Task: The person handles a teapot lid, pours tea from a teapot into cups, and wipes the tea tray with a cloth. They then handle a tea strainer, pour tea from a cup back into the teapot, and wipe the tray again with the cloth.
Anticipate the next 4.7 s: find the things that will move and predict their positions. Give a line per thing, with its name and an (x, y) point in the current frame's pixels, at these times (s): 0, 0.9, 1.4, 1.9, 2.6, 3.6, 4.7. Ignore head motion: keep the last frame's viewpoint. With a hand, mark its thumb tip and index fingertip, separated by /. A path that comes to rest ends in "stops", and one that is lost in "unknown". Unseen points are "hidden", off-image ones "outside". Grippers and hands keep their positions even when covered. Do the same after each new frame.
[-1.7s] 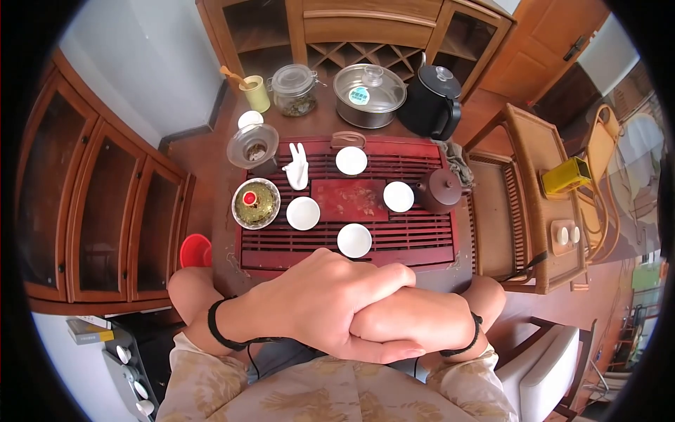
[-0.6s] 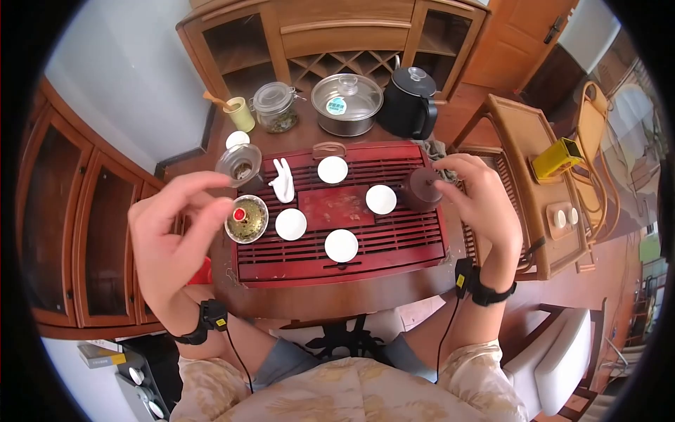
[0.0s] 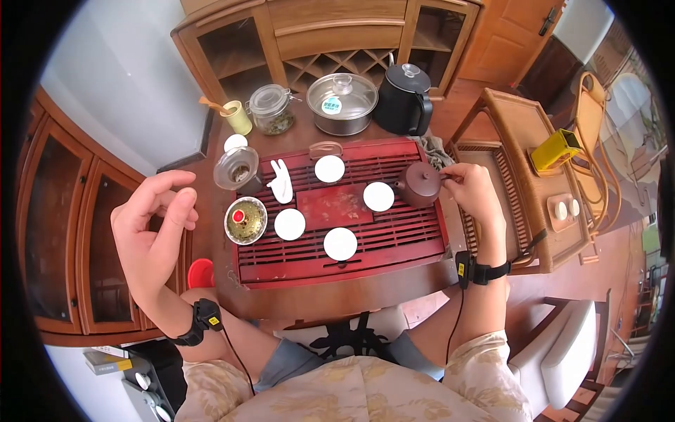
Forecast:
left hand: (182, 191)/(188, 176) (131, 184)/(142, 184) (128, 187)/(140, 185) (138, 186)/(148, 182) (146, 184)/(154, 182) (154, 188)/(161, 183) (166, 186)/(171, 188)
right hand: (447, 183)/(442, 172) (451, 180)/(449, 172) (448, 168)/(448, 149) (376, 219)/(373, 175) (371, 222)/(367, 182) (372, 217)/(369, 191) (342, 267)/(326, 232)

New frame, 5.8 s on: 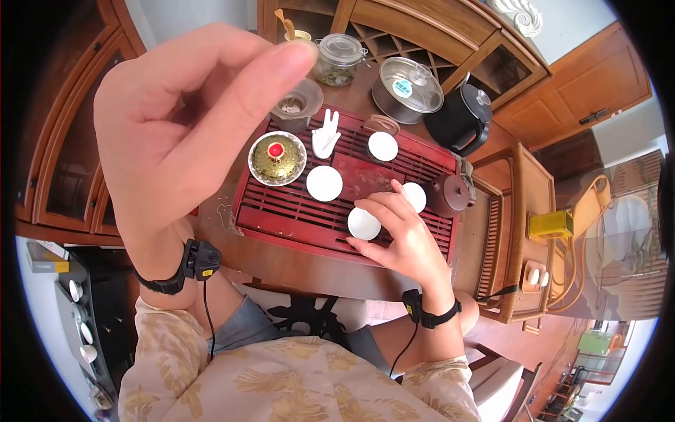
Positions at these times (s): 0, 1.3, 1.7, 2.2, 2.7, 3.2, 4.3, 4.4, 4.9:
left hand: (275, 68)/(272, 73) (254, 101)/(240, 109) (225, 97)/(214, 110) (204, 93)/(199, 104) (198, 89)/(190, 107) (204, 93)/(197, 101) (305, 80)/(296, 83) (280, 80)/(287, 84) (325, 201)/(351, 153)
right hand: (355, 241)/(360, 204) (317, 202)/(317, 157) (303, 199)/(304, 154) (370, 155)/(378, 125) (357, 150)/(370, 119) (386, 124)/(387, 119) (465, 166)/(462, 156) (457, 178)/(458, 166) (413, 216)/(424, 182)

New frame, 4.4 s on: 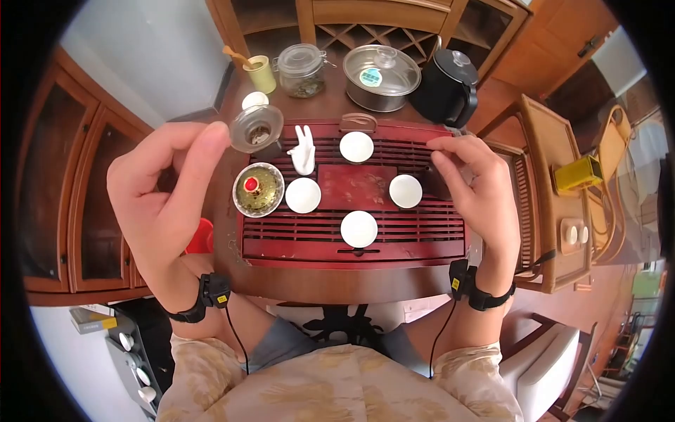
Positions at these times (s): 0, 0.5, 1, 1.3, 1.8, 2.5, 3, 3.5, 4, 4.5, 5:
small white teacup: (405, 191) (405, 191) (406, 189) (405, 186) (397, 184) stops
small white teacup: (303, 195) (303, 195) (303, 195) (311, 187) (321, 180) stops
small white teacup: (359, 229) (359, 229) (359, 229) (359, 229) (359, 229) (356, 221) (356, 205) stops
small white teacup: (356, 147) (356, 147) (356, 147) (356, 147) (356, 147) (356, 147) (356, 147) (354, 147) (354, 158) stops
folded brown tea cloth: (358, 122) (358, 122) (358, 122) (358, 122) (358, 122) (358, 122) (358, 122) (358, 122) (358, 122) (357, 122) (411, 129)
left hand: (200, 138)/(210, 137) (305, 221)/(315, 168) (297, 213)/(307, 181) (307, 202)/(312, 177) (318, 203)/(322, 169) (300, 176)/(301, 144) (285, 170)/(282, 139) (221, 165)/(211, 129) (204, 170)/(197, 134) (192, 169)/(183, 133) (195, 167)/(187, 129)
right hand: (439, 159)/(436, 146) (408, 210)/(410, 172) (407, 210)/(404, 172) (405, 200)/(406, 170) (395, 203)/(397, 167) (361, 242)/(350, 203) (365, 197)/(364, 164) (348, 163)/(345, 128) (347, 170)/(351, 140) (361, 122)/(361, 109) (421, 127)/(425, 111)

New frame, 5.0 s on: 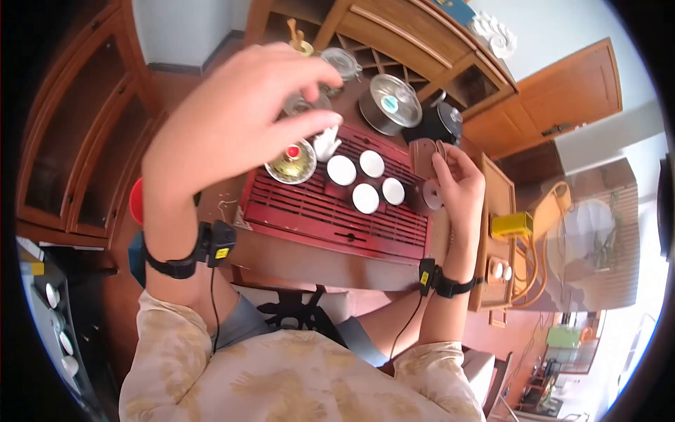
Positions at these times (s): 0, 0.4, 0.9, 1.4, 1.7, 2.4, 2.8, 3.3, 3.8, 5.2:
folded brown tea cloth: (426, 156) (399, 231) (405, 231) (379, 233) (372, 233) (428, 236) (384, 245) (387, 237) (412, 241) (301, 215)
left hand: (325, 117)/(333, 83) (326, 120)/(337, 89) (334, 125)/(342, 94) (336, 128)/(348, 98) (333, 131)/(343, 100) (339, 142)/(351, 109) (343, 148)/(354, 116) (344, 152)/(358, 119) (344, 149)/(356, 117) (340, 153)/(351, 120)
right hand: (435, 157)/(437, 148) (403, 229)/(406, 223) (408, 227)/(410, 224) (385, 226)/(386, 226) (379, 227)/(382, 228) (428, 233)/(432, 233) (381, 260)/(383, 250) (385, 251)/(386, 241) (406, 247)/(409, 237) (300, 231)/(302, 218)

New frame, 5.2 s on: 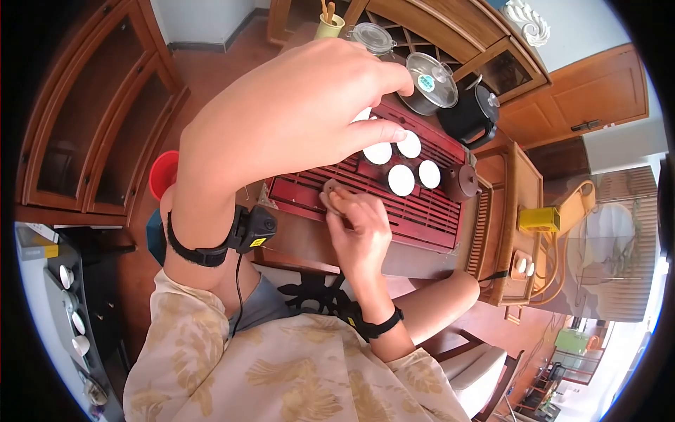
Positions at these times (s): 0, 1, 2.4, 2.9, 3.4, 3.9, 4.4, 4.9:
folded brown tea cloth: (332, 195) (308, 197) (384, 234) (393, 233) (385, 256) (423, 254) (428, 253) (410, 250)
left hand: (384, 128)/(397, 92) (391, 139)/(404, 105) (387, 138)/(402, 101) (390, 147)/(405, 110) (406, 154)/(412, 115) (385, 148)/(403, 109) (385, 150)/(407, 112) (390, 155)/(411, 114)
right hand: (330, 212)/(332, 198) (322, 206)/(316, 196) (399, 246)/(391, 240) (393, 249)/(397, 237) (401, 266)/(397, 257) (430, 264)/(430, 256) (433, 268)/(434, 257) (415, 267)/(418, 256)

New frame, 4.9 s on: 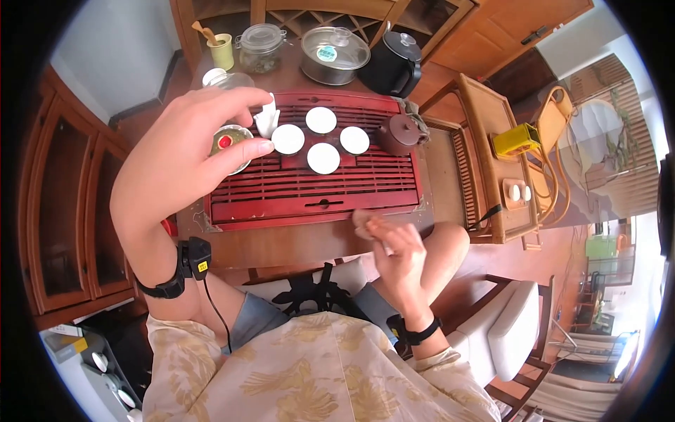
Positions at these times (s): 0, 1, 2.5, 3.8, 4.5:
folded brown tea cloth: (364, 223) (423, 194) (326, 221) (256, 233) (202, 218)
left hand: (256, 146)/(264, 99) (410, 196)/(421, 187) (305, 220)/(329, 214) (239, 250)/(256, 228) (204, 213)/(199, 219)
right hand: (377, 237)/(373, 225) (440, 117)/(433, 122) (411, 129)/(407, 136) stops

